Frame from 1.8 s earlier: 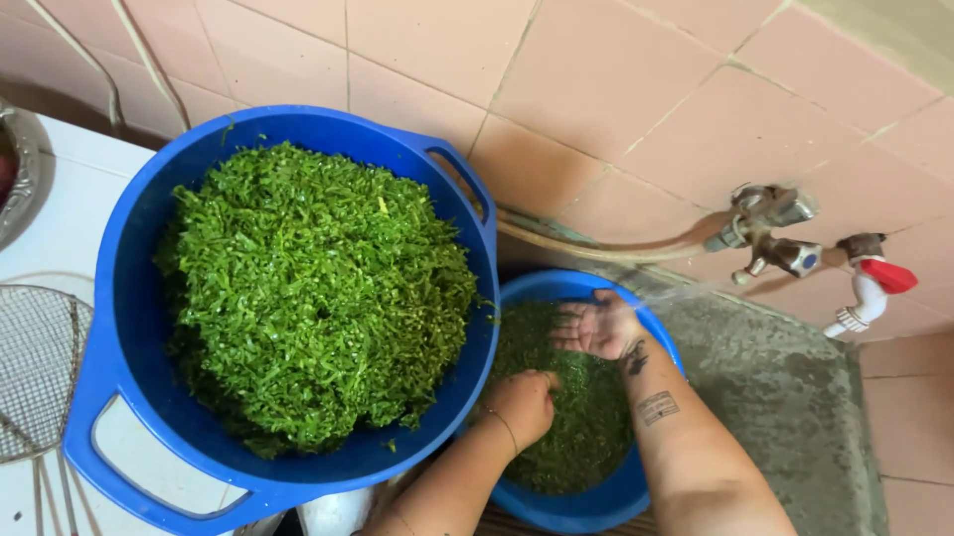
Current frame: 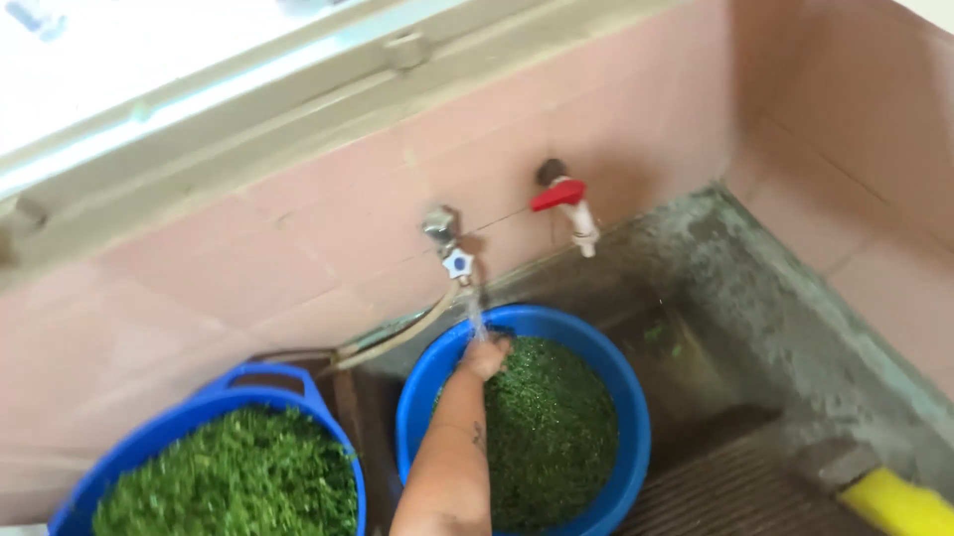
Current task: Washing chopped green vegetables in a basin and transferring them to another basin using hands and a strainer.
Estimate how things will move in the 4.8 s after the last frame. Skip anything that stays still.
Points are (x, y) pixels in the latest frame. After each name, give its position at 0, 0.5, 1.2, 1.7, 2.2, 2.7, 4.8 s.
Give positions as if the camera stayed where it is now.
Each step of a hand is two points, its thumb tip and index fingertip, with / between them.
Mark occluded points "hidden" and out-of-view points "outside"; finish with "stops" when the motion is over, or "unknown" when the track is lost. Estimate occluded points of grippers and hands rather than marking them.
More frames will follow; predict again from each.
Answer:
left hand: (514, 343)/(508, 343) (500, 318)/(509, 315) (493, 336)/(512, 337) (464, 296)/(495, 312) (469, 314)/(504, 325) (467, 301)/(510, 317) (481, 530)/(439, 490)

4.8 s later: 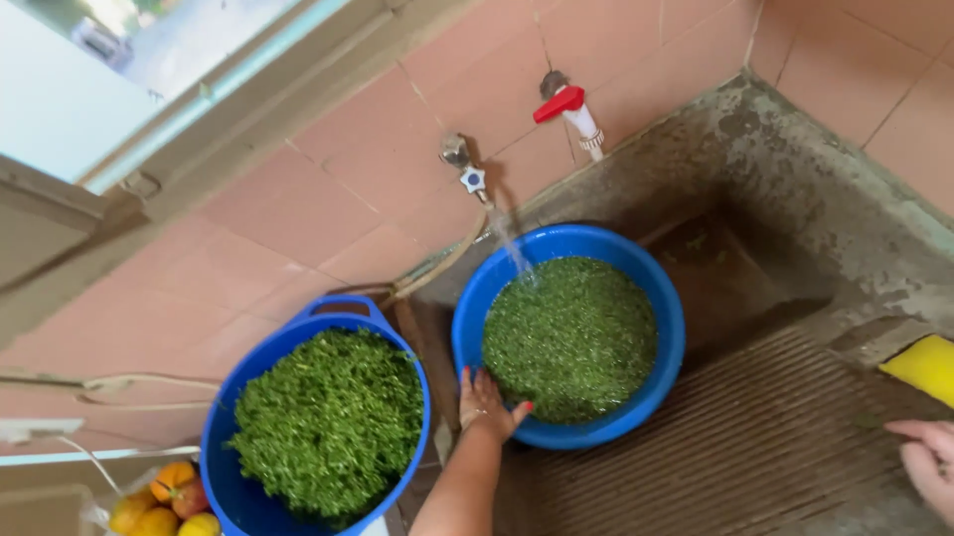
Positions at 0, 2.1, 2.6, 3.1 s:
left hand: (534, 409)/(497, 383) (511, 201)/(503, 235) (490, 197)/(531, 203) (585, 382)/(558, 372)

